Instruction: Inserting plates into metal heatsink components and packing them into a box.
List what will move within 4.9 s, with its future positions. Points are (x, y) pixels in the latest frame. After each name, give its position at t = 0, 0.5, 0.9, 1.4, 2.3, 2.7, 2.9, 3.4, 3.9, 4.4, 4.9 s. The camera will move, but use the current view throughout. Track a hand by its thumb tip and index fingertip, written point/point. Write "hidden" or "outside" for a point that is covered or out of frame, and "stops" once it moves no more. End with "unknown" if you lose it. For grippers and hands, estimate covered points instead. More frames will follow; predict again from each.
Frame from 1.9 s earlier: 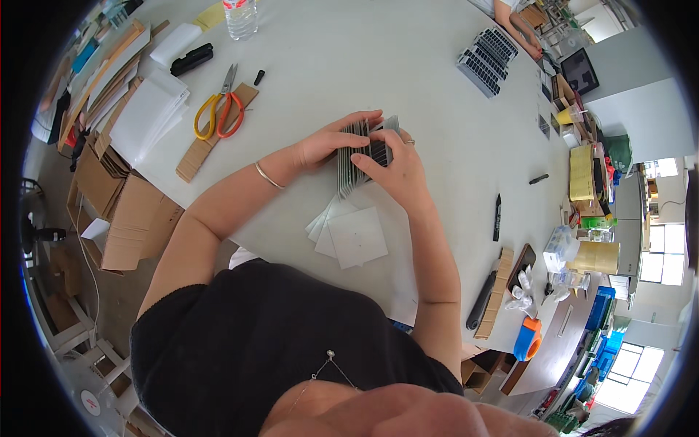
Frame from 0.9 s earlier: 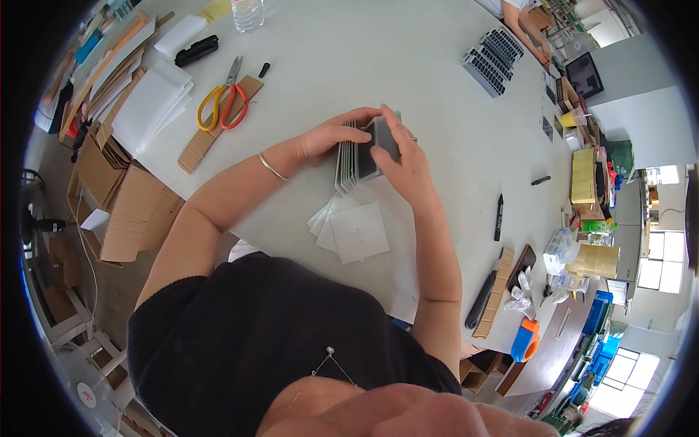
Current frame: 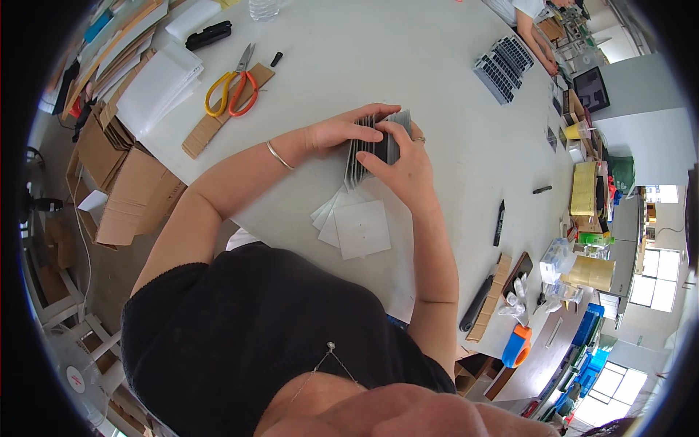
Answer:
thick stack of dark plates: (388, 141) (388, 141) (383, 139) (375, 138) (430, 169) (428, 170) (451, 247) (385, 404) (368, 380) stops
few white-backed plates: (354, 157) (353, 158) (332, 162) stops
left hand: (383, 134)/(399, 113) (379, 135)/(397, 111) (336, 152)/(357, 121) (353, 155)/(399, 105) (411, 190)/(434, 136) (407, 187)/(425, 166) (439, 239)/(466, 207) (428, 128)/(437, 119) (381, 63)/(385, 57) (369, 52)/(370, 46) (366, 57)/(367, 52)
right hand: (364, 158)/(381, 131) (364, 157)/(382, 129) (366, 155)/(382, 128) (369, 171)/(404, 120) (417, 190)/(459, 167) (424, 195)/(448, 180) (447, 270)/(466, 251) (382, 403)/(396, 411) (357, 386)/(372, 388) (355, 383)/(370, 384) (357, 384)/(379, 391)

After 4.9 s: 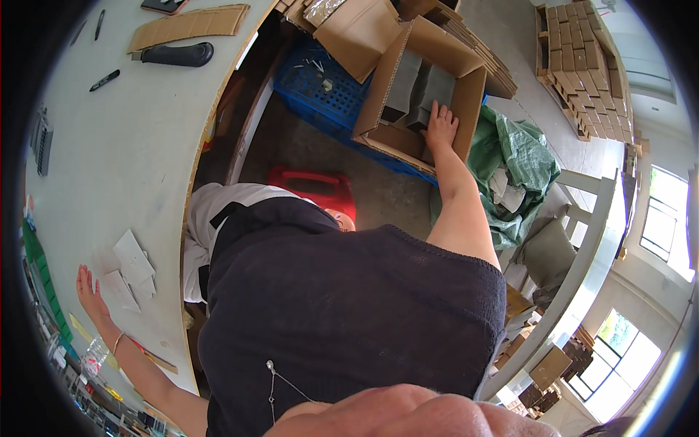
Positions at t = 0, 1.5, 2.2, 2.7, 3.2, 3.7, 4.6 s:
small pile of white-backed plates: (134, 262) (134, 262) (134, 262) (140, 269) (139, 255) (145, 274) (159, 294)
few white-backed plates: (119, 291) (119, 291) (121, 291) (127, 301) (130, 273) hidden hidden
left hand: (80, 272)/(80, 264) (102, 296)/(98, 289) (144, 288)/(117, 282) (149, 295)/(124, 295) (158, 271)/(129, 258) (194, 267)/(148, 262) (185, 295)/(161, 286)
right hand: (425, 132)/(435, 104) (424, 127)/(422, 109) (165, 184)/(130, 177) (162, 250)/(125, 255) (123, 221)/(111, 222) (143, 247)/(127, 253) (151, 264)/(138, 271)

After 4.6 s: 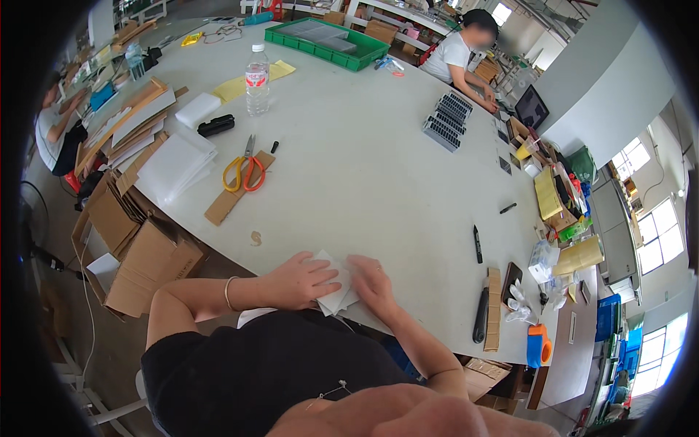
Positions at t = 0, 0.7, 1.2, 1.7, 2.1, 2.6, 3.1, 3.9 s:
small pile of white-backed plates: (334, 284) (348, 250) (340, 237) (341, 240) (374, 270) outside (389, 428) (379, 419)
left hand: (315, 300)/(338, 287) (350, 260)/(356, 207) (348, 251)/(342, 196) (335, 249)/(337, 207) (319, 244)/(330, 214) (349, 238)/(367, 222) (378, 228)/(394, 216) (381, 217)/(391, 207)
right hand: (354, 279)/(350, 260) (376, 249)/(359, 240) (355, 244)/(355, 234) (341, 252)/(358, 229) (378, 282)/(383, 274) outside (393, 431)/(392, 430) (381, 423)/(379, 420)

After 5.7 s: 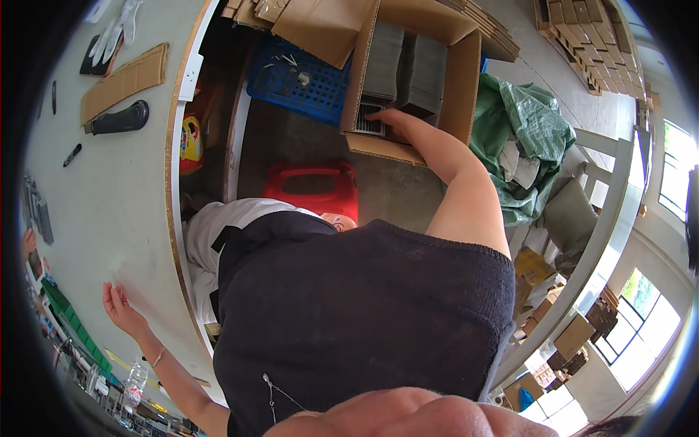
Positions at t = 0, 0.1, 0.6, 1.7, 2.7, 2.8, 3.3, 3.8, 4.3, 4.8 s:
left hand: (111, 290)/(106, 283) (110, 287)/(106, 280) (114, 291)/(109, 284) (119, 294)/(115, 286) (122, 310)/(118, 303) (121, 311)/(117, 303) (161, 275)/(144, 262) (185, 245)/(159, 225) (186, 244)/(161, 225) (193, 223)/(166, 203)
right hand: (366, 117)/(366, 119) (366, 117)/(368, 121) (364, 117)/(376, 119) (374, 101)/(386, 96) (392, 69)/(385, 75) (395, 63)/(387, 71) (402, 58)/(401, 63) (385, 133)/(388, 139) (364, 138)/(372, 129) (379, 123)/(386, 115)

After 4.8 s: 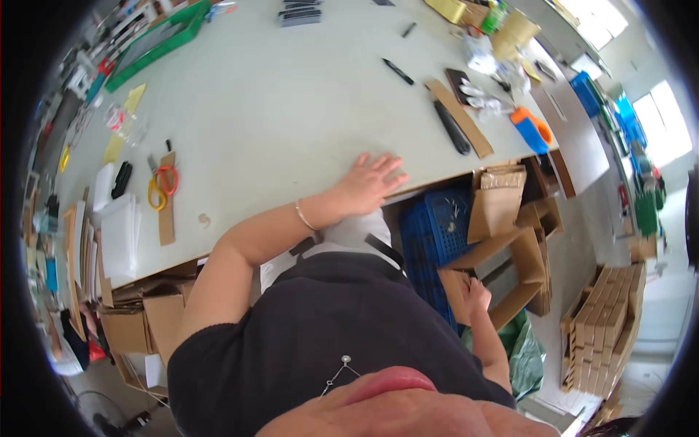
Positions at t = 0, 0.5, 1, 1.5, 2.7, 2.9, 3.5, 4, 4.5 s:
white foam pad: (104, 187) (104, 187) (104, 187) (104, 187) (104, 187) (104, 187) (100, 178) (77, 131) (520, 242)
left hand: (382, 200)/(405, 176) (399, 197)/(415, 180) (398, 189)/(416, 172) (364, 177)/(387, 156) (378, 182)/(383, 161) (225, 129)/(219, 115) (110, 195)/(99, 189) (171, 78)/(162, 61) (490, 242)/(522, 213)
right hand: (464, 284)/(470, 284) (465, 283)/(475, 286) (463, 278)/(475, 283) (454, 277)/(456, 276) (453, 292)/(460, 291) (460, 285)/(470, 286) (470, 286)/(473, 283) (478, 296)/(482, 291) (519, 351)/(518, 345)

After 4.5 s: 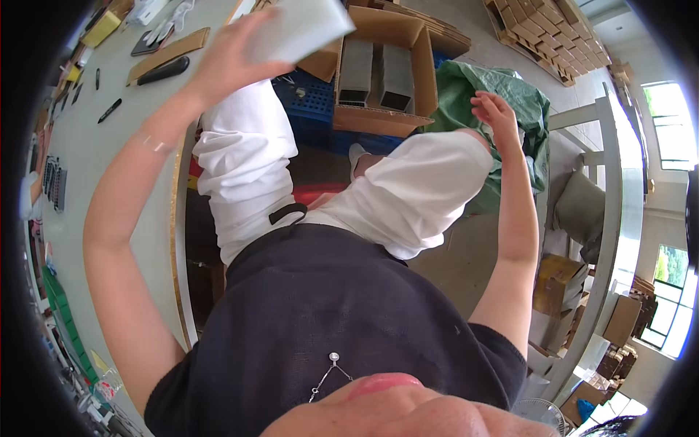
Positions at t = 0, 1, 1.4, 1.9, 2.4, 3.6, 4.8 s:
white foam pad: (303, 27) (391, 117) (389, 116) (390, 113) (390, 116) stops
left hand: (279, 68)/(270, 13) (381, 128)/(387, 109) (377, 127)/(385, 109) (392, 126)/(402, 121) (391, 128)/(394, 123) (391, 128)/(402, 126) (373, 120)/(381, 108)
right hand: (482, 97)/(475, 94) (441, 178)/(440, 177) (435, 172)/(434, 172) (429, 167)/(428, 168) stops

